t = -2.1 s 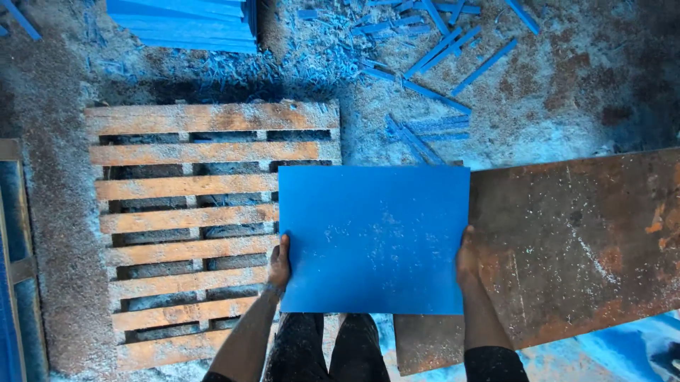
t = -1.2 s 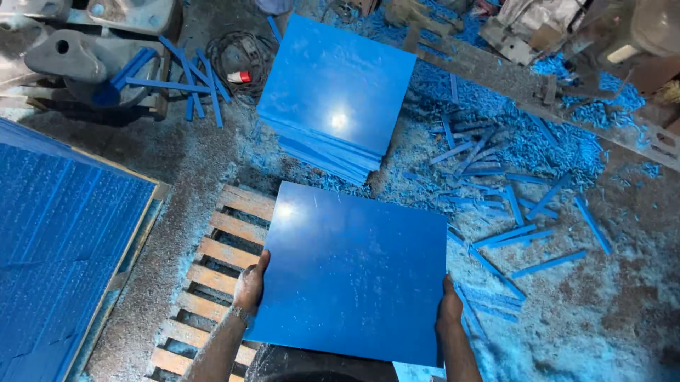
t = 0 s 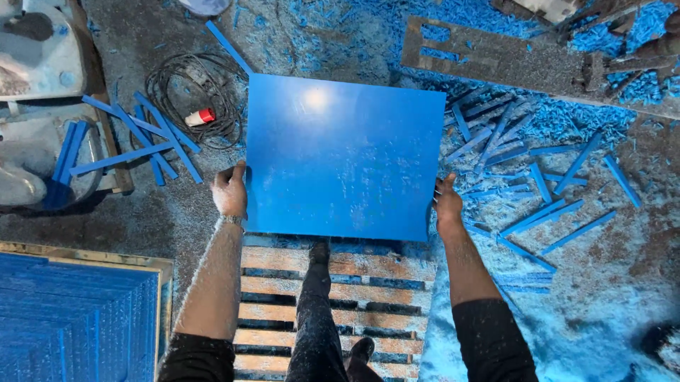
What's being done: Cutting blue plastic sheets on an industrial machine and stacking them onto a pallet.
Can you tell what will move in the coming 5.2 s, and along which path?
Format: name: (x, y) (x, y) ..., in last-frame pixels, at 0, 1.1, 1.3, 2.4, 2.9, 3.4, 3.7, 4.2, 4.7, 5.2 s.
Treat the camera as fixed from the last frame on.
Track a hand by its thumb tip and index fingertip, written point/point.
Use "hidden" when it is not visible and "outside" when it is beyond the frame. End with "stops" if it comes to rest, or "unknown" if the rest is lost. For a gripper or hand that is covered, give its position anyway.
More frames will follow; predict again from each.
short blue plastic panel: (342, 157) (231, 171) (231, 171) hidden hidden hidden hidden hidden hidden hidden
left hand: (244, 165)/(239, 169) (429, 279)/(423, 280) (446, 261)/(441, 263) (593, 241)/(581, 245) outside outside outside outside outside outside
right hand: (449, 179)/(436, 190) (534, 352)/(517, 347) (526, 363)/(513, 360) (642, 336)/(629, 334) unknown

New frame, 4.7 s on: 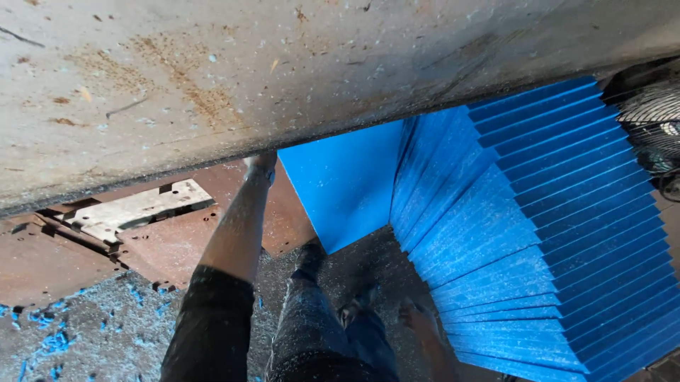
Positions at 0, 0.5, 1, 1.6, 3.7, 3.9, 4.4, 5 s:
long blue plastic sheet: (342, 180) (405, 203) (411, 183) (296, 171) outside outside outside outside
left hand: (272, 132)/(267, 128) (332, 187)/(328, 182) (342, 162)/(331, 151) (254, 173)/(265, 177) outside outside outside outside
right hand: (409, 300)/(403, 305) (470, 228)/(457, 223) (494, 181)/(474, 180) (363, 143)/(356, 143) (77, 305)/(95, 322) outside/(26, 364) outside outside

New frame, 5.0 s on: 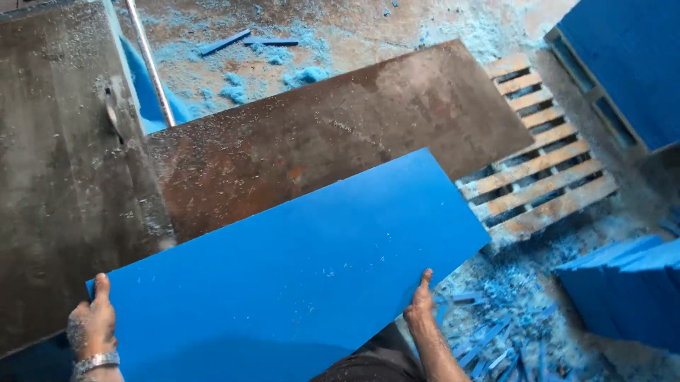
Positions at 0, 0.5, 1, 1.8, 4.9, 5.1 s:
long blue plastic sheet: (297, 276) (313, 200) (283, 176) (237, 99) stops
left hand: (103, 273)/(103, 307) (156, 303)/(154, 323) (158, 309)/(167, 317) (325, 180)/(320, 184) (226, 97)/(229, 105) (245, 117)/(242, 126)
right hand: (428, 270)/(409, 270) (403, 202)/(393, 215) (378, 194)/(370, 203) (391, 159)/(385, 167) outside (129, 13)/(138, 15)

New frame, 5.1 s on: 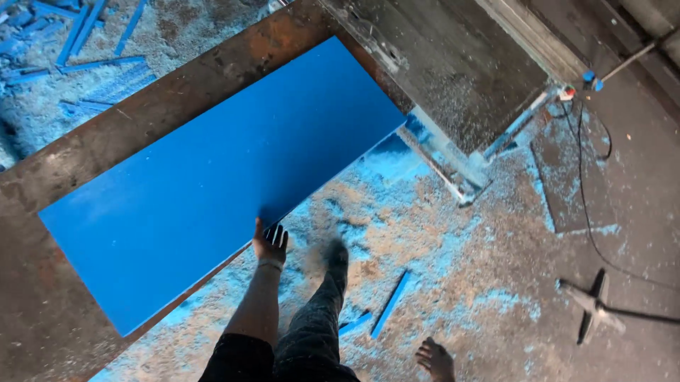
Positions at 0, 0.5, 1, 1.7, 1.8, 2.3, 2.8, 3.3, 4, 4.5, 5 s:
long blue plastic sheet: (225, 180) (222, 164) (233, 192) (291, 203) (297, 209) (297, 206) (387, 135) (441, 85) (478, 32) (427, 62) (390, 69)
left hand: (258, 220)/(268, 221) (232, 228)/(241, 222) (257, 259)/(277, 266) (182, 291)/(156, 313) (174, 301)/(144, 327) (181, 293)/(167, 315) (258, 250)/(241, 269) (416, 169)/(375, 167) (454, 143)/(438, 131) (336, 180)/(334, 195) (259, 199)/(246, 221)
right hand: (429, 338)/(423, 343) (436, 262)/(435, 271) (369, 197)/(369, 214) (409, 203)/(409, 217) (418, 205)/(413, 216) (434, 208)/(434, 231) (482, 142)/(488, 163) (516, 46)/(523, 65) (543, 28)/(533, 54) (518, 100)/(527, 121) (489, 93)/(488, 117)

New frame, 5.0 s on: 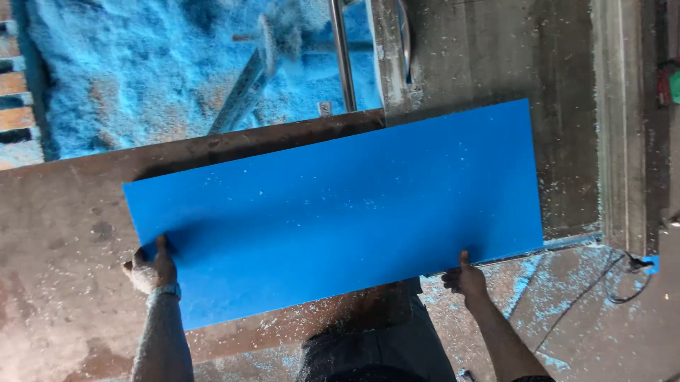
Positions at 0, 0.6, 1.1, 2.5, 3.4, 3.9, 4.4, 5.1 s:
long blue plastic sheet: (340, 210) (351, 203) (334, 203) (348, 152) (349, 141) (356, 143) (356, 143) (346, 142)
rusty metal sliding saw table: (181, 249) (181, 249) (181, 249) (136, 203) (196, 204) (144, 210) (144, 195) (186, 202)
left hand: (163, 238)/(144, 249) (184, 217)/(161, 224) (182, 217)/(160, 221) (283, 234)/(261, 186) (288, 233)/(264, 184) (286, 234)/(261, 187) (286, 228)/(263, 182) (291, 230)/(267, 183)
right hand: (465, 253)/(449, 272) (481, 249)/(466, 262) (478, 243)/(464, 263) (450, 216)/(469, 173) (447, 213)/(467, 162) (443, 213)/(464, 163) (444, 213)/(470, 165) (447, 210)/(469, 160)

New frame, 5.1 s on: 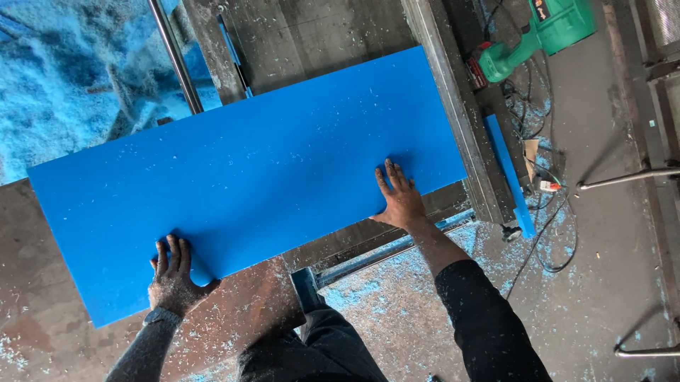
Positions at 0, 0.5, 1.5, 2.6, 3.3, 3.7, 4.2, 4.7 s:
long blue plastic sheet: (255, 180) (256, 177) (262, 163) (254, 155) (268, 151) (268, 151) (267, 143) (253, 141)
rusty metal sliding saw table: (80, 292) (75, 285) (41, 287) (84, 268) (32, 280) (31, 282) (33, 273) (65, 275)
left hand: (219, 281)/(181, 241) (219, 277)/(180, 236) (216, 269)/(178, 227) (209, 262)/(171, 217) (214, 262)/(175, 219) (214, 262)/(174, 218) (213, 258)/(174, 212) (208, 255)/(166, 209)
right hand: (372, 219)/(378, 169) (372, 216)/(378, 166) (372, 210)/(378, 159) (369, 205)/(377, 152) (373, 199)/(375, 146) (372, 198)/(375, 145) (373, 193)/(375, 139) (369, 189)/(372, 136)

